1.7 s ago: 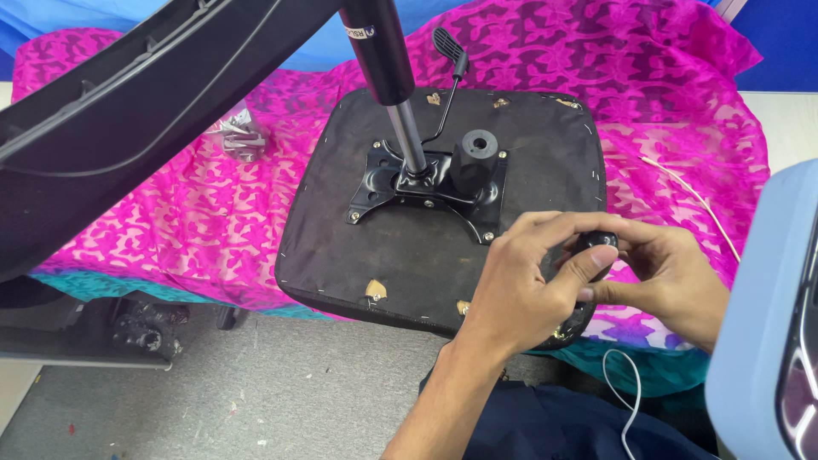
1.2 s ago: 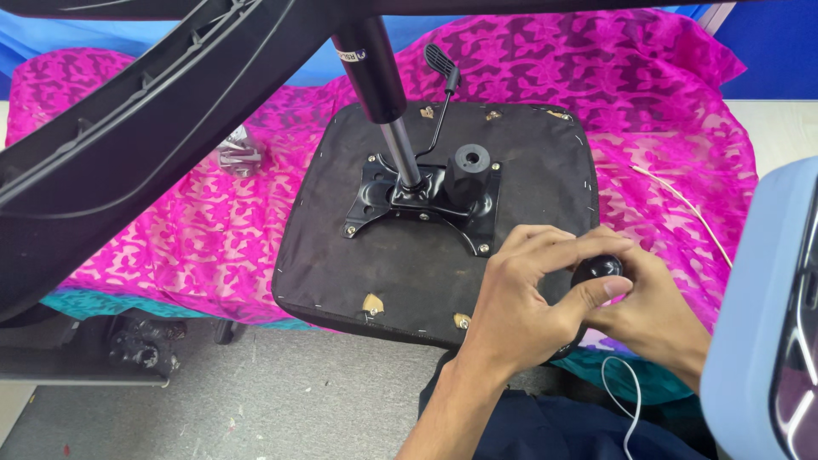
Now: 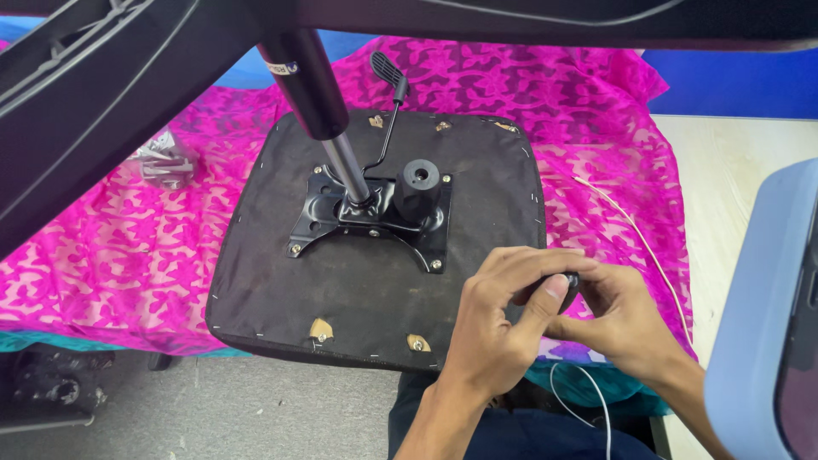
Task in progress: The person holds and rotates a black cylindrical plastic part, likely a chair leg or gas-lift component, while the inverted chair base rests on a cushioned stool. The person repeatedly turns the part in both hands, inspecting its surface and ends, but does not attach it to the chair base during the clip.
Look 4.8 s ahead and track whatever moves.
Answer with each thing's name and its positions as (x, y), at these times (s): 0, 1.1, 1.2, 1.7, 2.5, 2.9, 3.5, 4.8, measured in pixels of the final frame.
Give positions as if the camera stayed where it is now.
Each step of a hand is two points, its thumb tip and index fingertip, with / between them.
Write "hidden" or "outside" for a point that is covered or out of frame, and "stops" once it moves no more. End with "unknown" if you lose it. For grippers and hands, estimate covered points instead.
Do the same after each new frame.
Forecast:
left hand: (564, 284)/(584, 263) (596, 296)/(588, 262) (589, 280)/(587, 247) (614, 298)/(593, 265) (617, 299)/(604, 272) (583, 281)/(580, 252) (592, 291)/(579, 265) (583, 299)/(569, 257)
right hand: (545, 322)/(534, 275) (529, 321)/(526, 277) (534, 321)/(520, 287) (537, 308)/(538, 267) (530, 306)/(541, 280) (536, 323)/(533, 290) (538, 330)/(523, 292) (529, 312)/(522, 298)

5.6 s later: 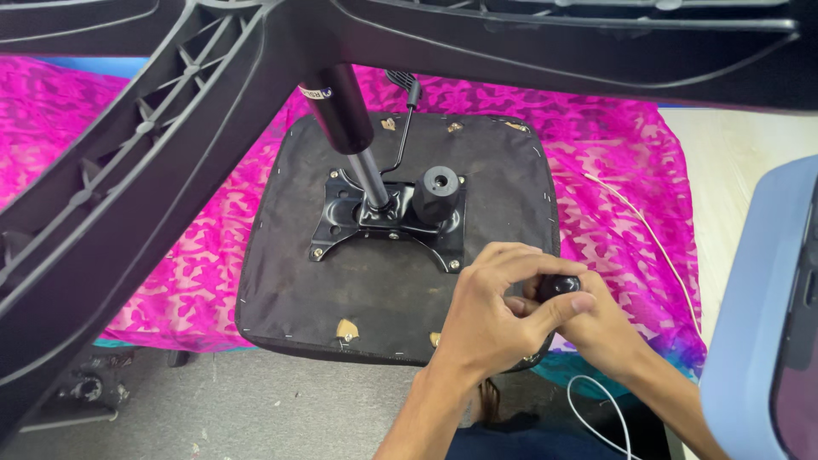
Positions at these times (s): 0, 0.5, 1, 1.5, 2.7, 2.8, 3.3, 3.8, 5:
black-handled screwdriver: (556, 291) (548, 285) (536, 275) (551, 279) (558, 286) (556, 285) (555, 291) (549, 283) (532, 288)
left hand: (591, 309)/(576, 270) (563, 282)/(566, 256) (577, 288)/(560, 247) (594, 289)/(573, 256) (604, 290)/(579, 251) (596, 290)/(574, 255) (560, 277)/(572, 259) (585, 294)/(574, 256) (555, 295)/(553, 249)
right hand: (525, 303)/(536, 307) (523, 304)/(519, 288) (529, 298)/(515, 255) (527, 297)/(523, 277) (537, 306)/(519, 287) (535, 306)/(524, 289) (527, 306)/(511, 281) (526, 297)/(515, 280) (527, 317)/(501, 269)

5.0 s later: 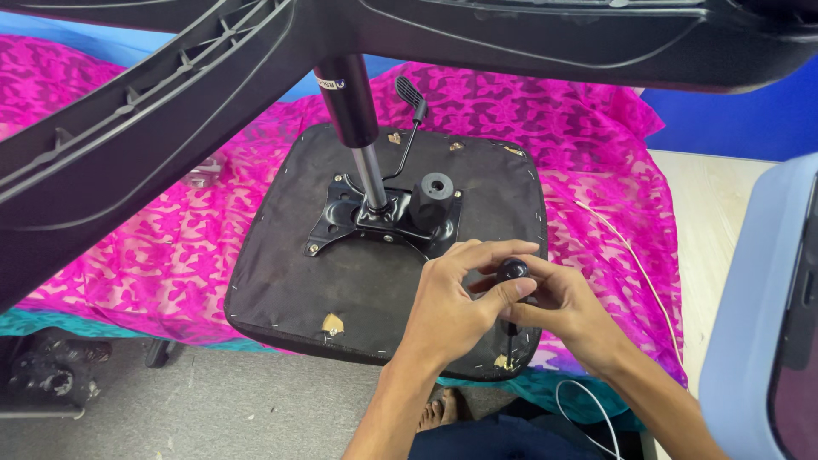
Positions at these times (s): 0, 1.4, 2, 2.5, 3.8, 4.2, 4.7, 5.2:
left hand: (532, 286)/(534, 245) (541, 304)/(533, 264) (541, 312)/(529, 267) (528, 310)/(525, 265) (549, 309)/(537, 262) (553, 307)/(537, 264) (548, 303)/(535, 258) (528, 301)/(527, 259)
right hand: (505, 313)/(486, 268) (508, 310)/(493, 282) (504, 331)/(482, 293) (506, 325)/(485, 290) (505, 304)/(499, 296) (504, 309)/(505, 305) (505, 310)/(502, 301) (498, 309)/(501, 310)

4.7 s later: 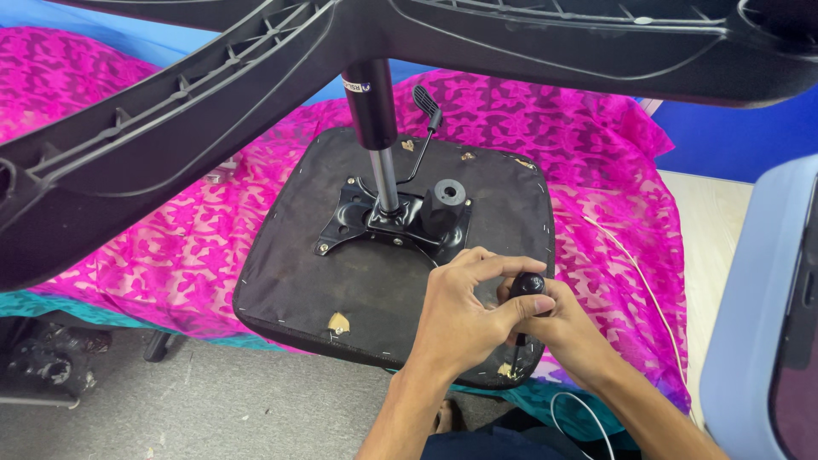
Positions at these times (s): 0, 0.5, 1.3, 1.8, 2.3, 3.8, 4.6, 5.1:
black-handled screwdriver: (527, 294) (527, 294) (531, 303) (528, 297) (526, 293) (536, 292) (536, 288) (545, 288)
left hand: (553, 307)/(542, 264) (533, 305)/(533, 264) (548, 308)/(547, 276) (571, 321)/(546, 269) (555, 304)/(541, 268) (553, 300)/(549, 263) (562, 298)/(555, 260) (560, 301)/(559, 262)
right hand: (507, 316)/(505, 306) (501, 314)/(504, 315) (502, 317)/(500, 307) (495, 299)/(498, 314) (503, 310)/(503, 307) (509, 303)/(514, 304) (512, 296)/(502, 295) (518, 291)/(504, 287)

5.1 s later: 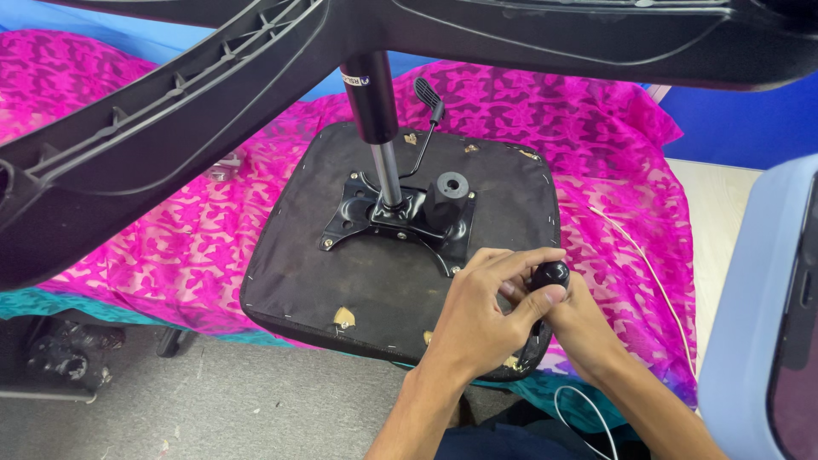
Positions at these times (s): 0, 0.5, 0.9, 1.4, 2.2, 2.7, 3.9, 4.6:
right hand: (522, 286)/(507, 282) (515, 291)/(508, 292) (515, 299)/(507, 288) (517, 294)/(508, 295) (516, 310)/(506, 296) (509, 305)/(506, 300) (513, 307)/(508, 294) (509, 294)/(509, 305)

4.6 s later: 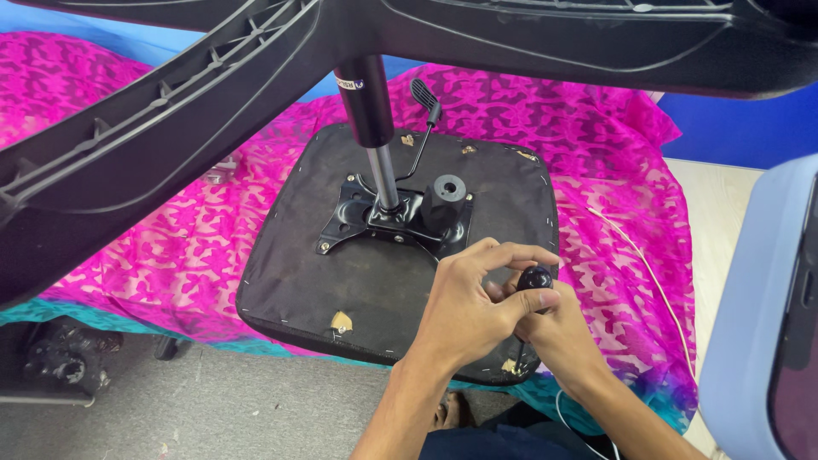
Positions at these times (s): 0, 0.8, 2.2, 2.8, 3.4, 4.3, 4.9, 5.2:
left hand: (560, 300)/(554, 256) (569, 308)/(543, 241) (546, 291)/(560, 253) (571, 303)/(559, 267) (568, 302)/(557, 265) (542, 301)/(549, 261) (567, 309)/(560, 261) (551, 299)/(549, 268)
right hand: (507, 296)/(507, 307) (518, 289)/(509, 271) (517, 288)/(507, 277) (517, 305)/(512, 301) (513, 301)/(516, 305) (510, 296)/(501, 301) stops

